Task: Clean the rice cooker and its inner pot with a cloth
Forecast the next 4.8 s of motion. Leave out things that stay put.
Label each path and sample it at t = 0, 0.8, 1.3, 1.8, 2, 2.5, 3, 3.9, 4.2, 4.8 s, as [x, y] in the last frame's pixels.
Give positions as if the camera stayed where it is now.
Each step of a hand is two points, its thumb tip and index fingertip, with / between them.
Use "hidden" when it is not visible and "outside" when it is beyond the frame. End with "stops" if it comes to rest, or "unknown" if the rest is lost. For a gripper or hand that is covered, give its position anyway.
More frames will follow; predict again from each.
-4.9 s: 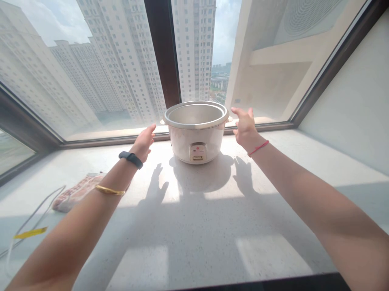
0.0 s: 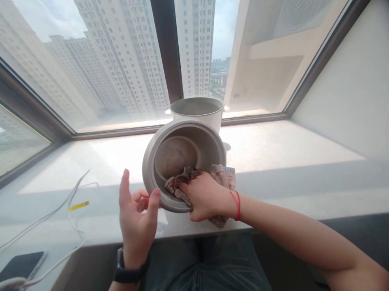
metal inner pot: [184, 162] [205, 157] [198, 159] [203, 154] [198, 160] [197, 162] [194, 167] [201, 169] [194, 169] [196, 172]
pink checked cloth: [201, 179] [220, 176] [221, 173] [224, 174] [225, 171] [224, 172] [225, 147] [224, 157] [230, 170] [254, 176]
left hand: [158, 184]/[125, 168] [185, 183]/[166, 171] [168, 166]/[141, 144] [183, 183]/[155, 168] [167, 170]/[129, 148] [172, 179]/[153, 163] [163, 164]/[155, 145] [167, 168]/[157, 149] [159, 168]/[147, 152] [174, 174]/[159, 156]
right hand: [190, 211]/[182, 192] [205, 199]/[196, 187] [208, 198]/[198, 187] [209, 197]/[196, 182] [215, 201]/[204, 189] [215, 204]/[202, 190] [209, 160]/[218, 176] [207, 157]/[204, 159] [238, 181]/[228, 180] [259, 162]/[258, 159]

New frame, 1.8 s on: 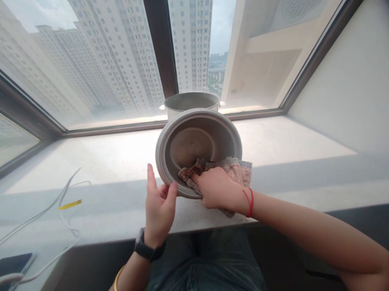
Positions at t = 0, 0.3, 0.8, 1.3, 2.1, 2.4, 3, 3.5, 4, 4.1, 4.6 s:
metal inner pot: [198, 151] [193, 157] [191, 159] [188, 164] [194, 167] [188, 166] [190, 170] [193, 162] [192, 167] [194, 168] [187, 164]
pink checked cloth: [219, 171] [220, 168] [219, 169] [219, 144] [219, 154] [225, 167] [248, 173] [237, 165] [222, 146] [226, 136] hidden
left hand: [177, 181]/[148, 166] [159, 168]/[118, 146] [164, 178]/[145, 161] [155, 162]/[146, 142] [159, 166]/[148, 147] [151, 166]/[138, 150] [166, 172]/[152, 154] [188, 183]/[189, 188] [166, 182]/[164, 199] [161, 184]/[157, 202] [144, 171]/[155, 165]
right hand: [203, 195]/[191, 179] [209, 198]/[199, 186] [210, 202]/[197, 187] [203, 157]/[212, 173] [202, 154]/[199, 156] [232, 178]/[222, 177] [253, 158]/[253, 155] [228, 180]/[225, 162] [211, 129]/[203, 126] [213, 122]/[207, 124] unknown

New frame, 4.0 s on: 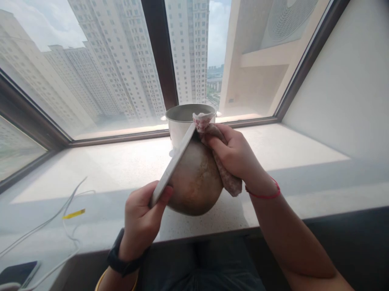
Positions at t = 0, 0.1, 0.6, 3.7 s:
metal inner pot: [191, 174] [193, 174] [187, 171] [183, 173]
pink checked cloth: [218, 154] [221, 145] hidden [222, 207]
left hand: [168, 187]/[166, 203] [163, 189]/[160, 206] [149, 178]/[158, 172] [175, 211]/[177, 223]

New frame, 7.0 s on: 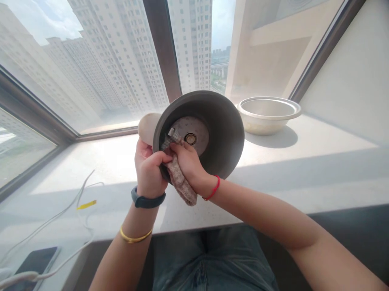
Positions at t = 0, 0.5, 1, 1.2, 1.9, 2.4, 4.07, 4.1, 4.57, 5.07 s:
white rice cooker body: [198, 136] [201, 141] [196, 148] [198, 153] [197, 145] [208, 147] [191, 138] [191, 138] [191, 134] [191, 130]
pink checked cloth: hidden [195, 188] [218, 107] [196, 111] [209, 138] [190, 140] [232, 153] [230, 151] [219, 131] [178, 146]
left hand: [171, 154]/[159, 136] [173, 150]/[160, 133] [166, 160]/[157, 139] [167, 158]/[159, 135] [169, 155]/[159, 135] [176, 152]/[164, 133] [162, 141]/[156, 133] [163, 140]/[156, 133] unknown

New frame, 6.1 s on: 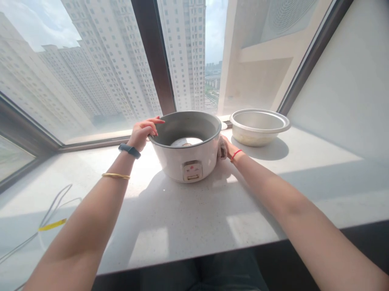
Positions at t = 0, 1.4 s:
metal inner pot: [259, 128] [258, 105]
left hand: [153, 133]/[156, 133] [145, 127]/[144, 124]

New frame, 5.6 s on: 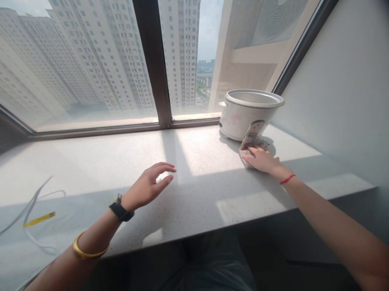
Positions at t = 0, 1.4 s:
pink checked cloth: [252, 148] [265, 152]

